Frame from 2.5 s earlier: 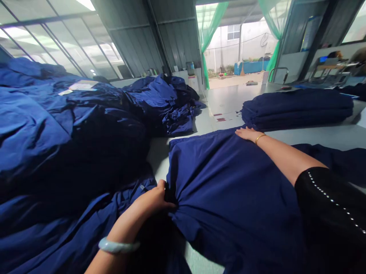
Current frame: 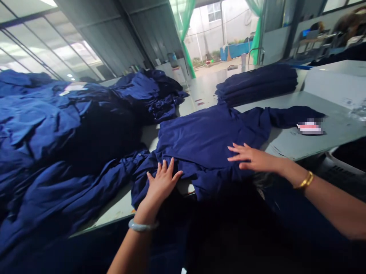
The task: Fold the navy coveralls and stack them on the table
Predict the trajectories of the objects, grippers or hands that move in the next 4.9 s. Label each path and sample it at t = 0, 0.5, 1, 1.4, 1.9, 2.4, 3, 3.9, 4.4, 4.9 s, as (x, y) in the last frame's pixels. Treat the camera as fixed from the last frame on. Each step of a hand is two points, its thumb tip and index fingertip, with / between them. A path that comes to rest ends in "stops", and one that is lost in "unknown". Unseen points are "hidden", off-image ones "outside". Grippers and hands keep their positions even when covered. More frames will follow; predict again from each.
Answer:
navy coverall: (203, 146) (203, 146) (195, 143) (196, 138) (197, 138) (190, 143) (201, 144) (206, 144) (205, 146) (196, 147)
left hand: (180, 168)/(173, 157) (162, 189)/(144, 179) (132, 199)/(135, 200) (92, 142)/(99, 137) (152, 166)/(146, 179) (139, 177)/(137, 182) (166, 175)/(170, 172) (156, 186)/(158, 179) (161, 184)/(163, 177) (158, 190)/(157, 195)
right hand: (234, 164)/(226, 158) (229, 166)/(225, 167) (183, 175)/(177, 166) (184, 174)/(180, 167) (183, 164)/(178, 155) (208, 145)/(205, 140) (241, 140)/(240, 133) (253, 148)/(253, 152) unknown

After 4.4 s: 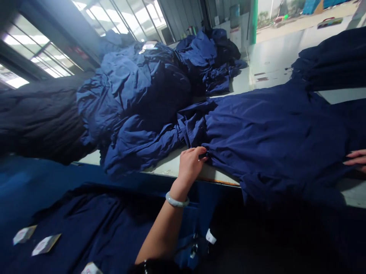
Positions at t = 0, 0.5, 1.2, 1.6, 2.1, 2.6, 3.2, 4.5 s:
navy coverall: (274, 137) (266, 135) (267, 129) (268, 129) (265, 130) (267, 131) (270, 129) (273, 132)
left hand: (204, 158)/(207, 152) (201, 163)/(200, 166) (200, 153)/(199, 154) (201, 150)/(203, 156) (196, 152)/(198, 150) (202, 156)/(201, 155) (212, 166)/(208, 158) (223, 154)/(224, 143)

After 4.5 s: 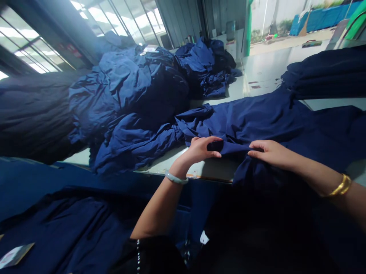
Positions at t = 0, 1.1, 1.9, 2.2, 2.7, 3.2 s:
left hand: (220, 153)/(221, 142) (198, 146)/(205, 140) unknown
right hand: (247, 152)/(250, 156) (222, 162)/(222, 165) (241, 164)/(242, 159) (250, 167)/(251, 167) (254, 148)/(254, 155) (273, 164)/(265, 157)

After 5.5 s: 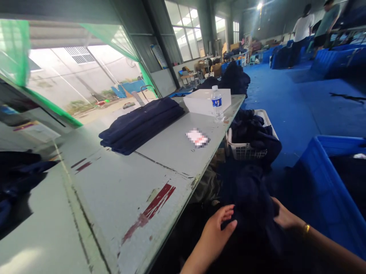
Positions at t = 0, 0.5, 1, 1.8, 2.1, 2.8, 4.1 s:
navy coverall: (252, 202) (247, 137) hidden hidden hidden hidden hidden
navy coverall: hidden hidden hidden hidden hidden outside (149, 242)
left hand: (235, 224)/(234, 206) (223, 237)/(224, 224) (163, 266)/(163, 243) unknown
right hand: (260, 213)/(256, 198) (250, 115)/(249, 118) (181, 234)/(173, 241) unknown

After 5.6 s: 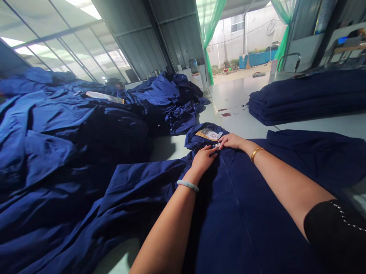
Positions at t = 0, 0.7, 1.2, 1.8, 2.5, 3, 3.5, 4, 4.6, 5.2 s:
navy coverall: (240, 213) (239, 213) (239, 212) (244, 211) (247, 216) (259, 220) (259, 220) (280, 263) (262, 214) (235, 183)
left hand: (216, 154)/(218, 148) (215, 154)/(216, 148) (213, 155)/(214, 148) (219, 150)/(225, 153) (208, 150)/(199, 138) (206, 151)/(204, 136) outside/(188, 269) outside (193, 222)/(195, 217) (182, 251)/(154, 208)
right hand: (222, 147)/(220, 148) (221, 145)/(221, 147) (218, 143)/(219, 143) (225, 147)/(221, 144) (232, 144)/(229, 140) (296, 193)/(279, 178) outside/(343, 262) outside (338, 209)/(316, 201) (300, 158)/(287, 149)

